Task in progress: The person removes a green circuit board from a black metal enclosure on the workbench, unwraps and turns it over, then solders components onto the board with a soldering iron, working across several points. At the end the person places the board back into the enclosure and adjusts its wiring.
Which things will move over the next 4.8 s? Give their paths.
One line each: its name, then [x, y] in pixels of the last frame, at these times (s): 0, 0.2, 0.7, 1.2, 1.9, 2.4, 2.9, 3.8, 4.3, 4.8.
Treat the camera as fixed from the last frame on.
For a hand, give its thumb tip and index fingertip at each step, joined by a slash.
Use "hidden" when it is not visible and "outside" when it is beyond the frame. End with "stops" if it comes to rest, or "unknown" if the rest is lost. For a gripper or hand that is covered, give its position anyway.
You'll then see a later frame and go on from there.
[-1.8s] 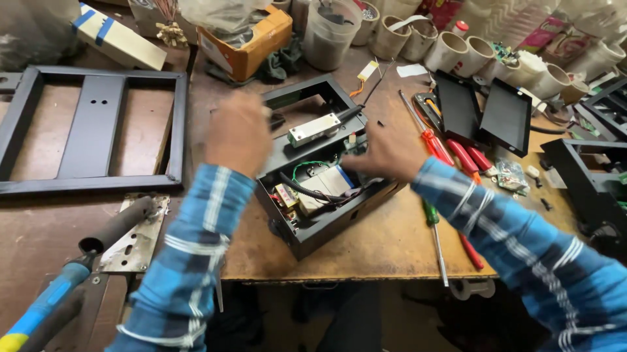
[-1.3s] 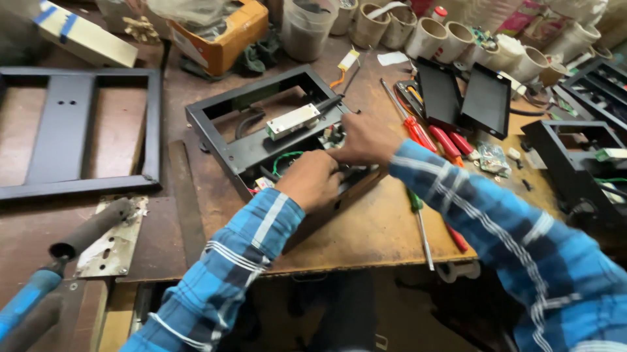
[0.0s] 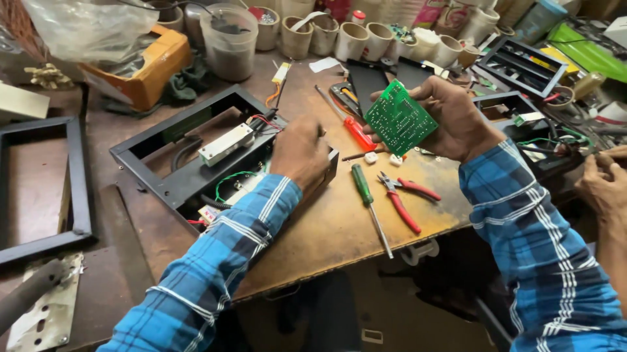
black metal enclosure: [223, 176] [232, 168] [227, 171] [226, 174] [226, 174] [226, 174] [226, 174] [264, 143] [232, 156] [232, 156]
green circuit board: [400, 118] [400, 111] [326, 119] [322, 136] stops
green circuit board with orange components: [437, 147] [437, 147] [437, 147] [437, 147] [437, 147] [437, 147] [437, 147] [437, 147] [425, 139] [448, 142]
clear plastic wrap: [437, 147] [437, 147] [437, 147] [437, 147] [437, 147] [437, 147] [437, 147] [437, 147] [425, 139] [448, 142]
left hand: [321, 139]/[317, 133] [278, 128]/[267, 126] [316, 135]/[311, 145] [352, 200]/[347, 167] [307, 200]/[315, 175] [309, 283]/[323, 260] [268, 329]/[272, 307] [227, 193]/[216, 170] [232, 302]/[232, 288] [268, 317]/[270, 305]
right hand: [415, 91]/[370, 102] [403, 94]/[386, 94] [329, 139]/[325, 101] [343, 114]/[336, 109] [337, 170]/[336, 162] [358, 167]/[357, 165] [288, 58]/[288, 71] [335, 175]/[329, 150] [418, 143]/[436, 127] [452, 148]/[464, 142]

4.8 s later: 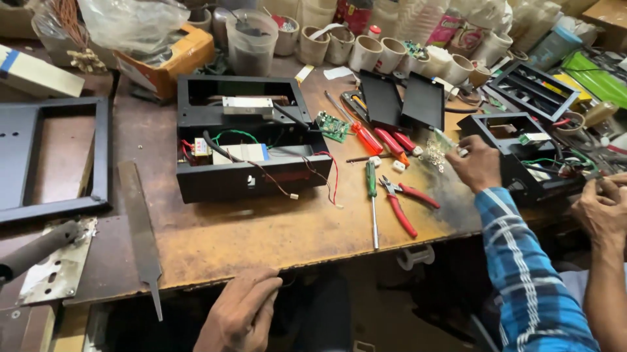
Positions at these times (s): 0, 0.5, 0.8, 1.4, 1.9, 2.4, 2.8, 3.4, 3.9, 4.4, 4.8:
green circuit board with orange components: [448, 143] [267, 260] [258, 260] [237, 269] [200, 261] [186, 271] [167, 276] [168, 312] [171, 340] outside [133, 302]
clear plastic wrap: [448, 143] [269, 262] [259, 263] [238, 271] [201, 264] [187, 274] [168, 278] [172, 317] [182, 344] outside [136, 305]
red-handled cutting pliers: [402, 199] [402, 199] [402, 199] [408, 193] [303, 331] [249, 320] [248, 335] outside outside [401, 246] [474, 191]
left hand: [272, 291]/[275, 279] [298, 263]/[295, 235] [220, 228]/[287, 230] [201, 237]/[263, 236] [188, 226]/[247, 224] [176, 236]/[240, 236] [151, 233]/[219, 235] [168, 272]/[231, 275] [175, 337]/[229, 319] outside/[164, 332] [114, 263]/[178, 247]
right hand: [451, 148]/[462, 144] [291, 320]/[291, 290] [380, 248]/[377, 233] [404, 204]/[414, 207] [349, 310]/[335, 312] [289, 297]/[283, 314] [292, 315]/[282, 328] [265, 343]/[256, 337] outside unknown

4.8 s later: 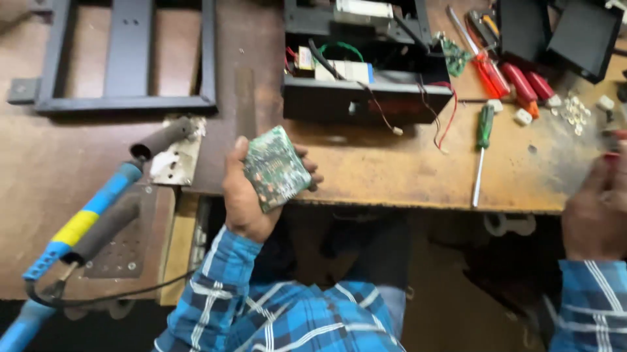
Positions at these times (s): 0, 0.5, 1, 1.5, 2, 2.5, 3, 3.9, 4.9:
green circuit board with orange components: [276, 168] [269, 128] [288, 170] [291, 197] [294, 212] [279, 235] [288, 231] [302, 259] [312, 270]
clear plastic wrap: [278, 171] [270, 132] [289, 173] [294, 203] [299, 216] [287, 241] [302, 227] [308, 247] [323, 262]
red-handled cutting pliers: [613, 156] [547, 156] [545, 161] stops
left hand: [242, 142]/[291, 142] [234, 96]/[285, 100] [245, 139]/[308, 141] [276, 185]/[312, 173] [316, 209]/[326, 198] [282, 231]/[306, 218] [305, 236]/[309, 202] [309, 280]/[304, 220] [303, 299]/[328, 249]
right hand: [594, 185]/[595, 172] [539, 171]/[547, 159] [335, 208]/[335, 176] [314, 202]/[320, 188] [332, 215]/[333, 211] [420, 185]/[408, 199] [324, 226]/[315, 222] [312, 249]/[312, 233] [338, 254]/[338, 249]

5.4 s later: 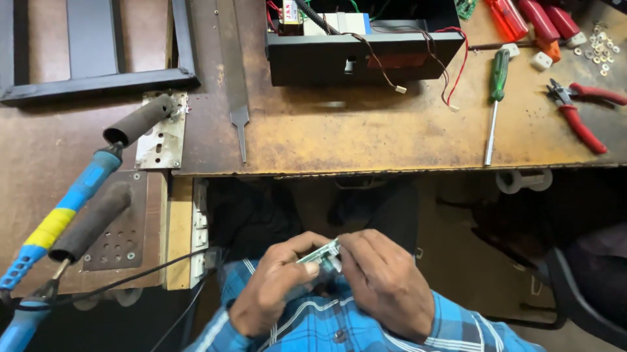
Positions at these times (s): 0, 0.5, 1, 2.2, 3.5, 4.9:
green circuit board with orange components: [320, 256] [321, 270] [307, 238] [301, 220] [331, 226] [292, 203]
clear plastic wrap: [329, 258] [335, 267] [317, 251] [341, 220] [351, 198] [343, 205]
left hand: [309, 268]/[336, 252] [304, 284]/[336, 270] [306, 217]/[305, 205] [312, 245]/[300, 200] [344, 231]/[325, 172] [307, 223]/[306, 157]
right hand: [340, 253]/[337, 237] [349, 240]/[343, 243] [326, 244]/[325, 247] [338, 232]/[348, 193] [345, 179]/[340, 170] [317, 195]/[336, 193]

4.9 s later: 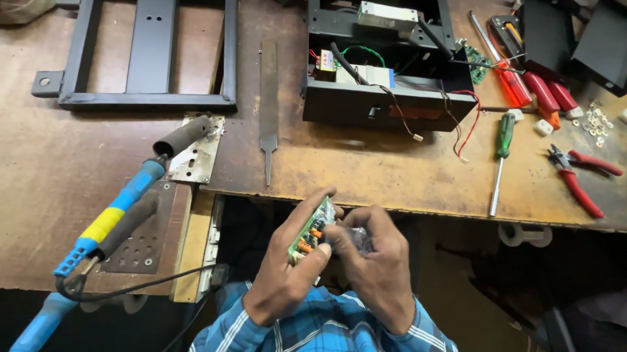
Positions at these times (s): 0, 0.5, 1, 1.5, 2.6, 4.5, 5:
green circuit board with orange components: [312, 233] [309, 259] [313, 295] [302, 233] [345, 180] hidden [468, 203]
clear plastic wrap: [357, 239] [365, 255] [452, 184] hidden hidden hidden hidden
left hand: [325, 253]/[328, 190] [310, 262]/[343, 210] [297, 274]/[362, 234] [257, 183]/[336, 191] [319, 185]/[330, 187] unknown
right hand: [332, 227]/[349, 226] [374, 235]/[375, 254] [484, 191]/[485, 208] [366, 282]/[367, 236] [340, 202]/[370, 154] [405, 282]/[413, 267] outside

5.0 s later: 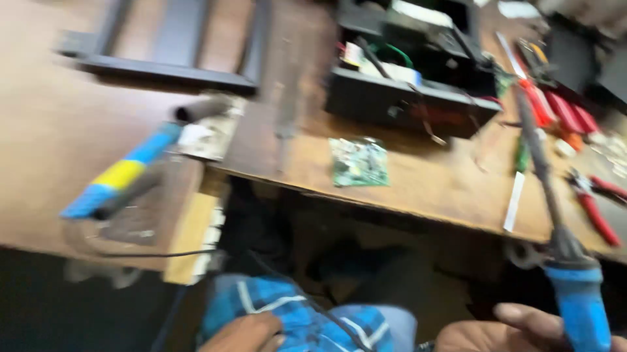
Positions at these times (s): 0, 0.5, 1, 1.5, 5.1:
blue soldering iron: [573, 279] [588, 322] [595, 343] outside hidden
left hand: [278, 344]/[277, 336] [367, 274]/[365, 268] [415, 230]/[393, 225] [442, 223]/[433, 226] [264, 173]/[267, 168]

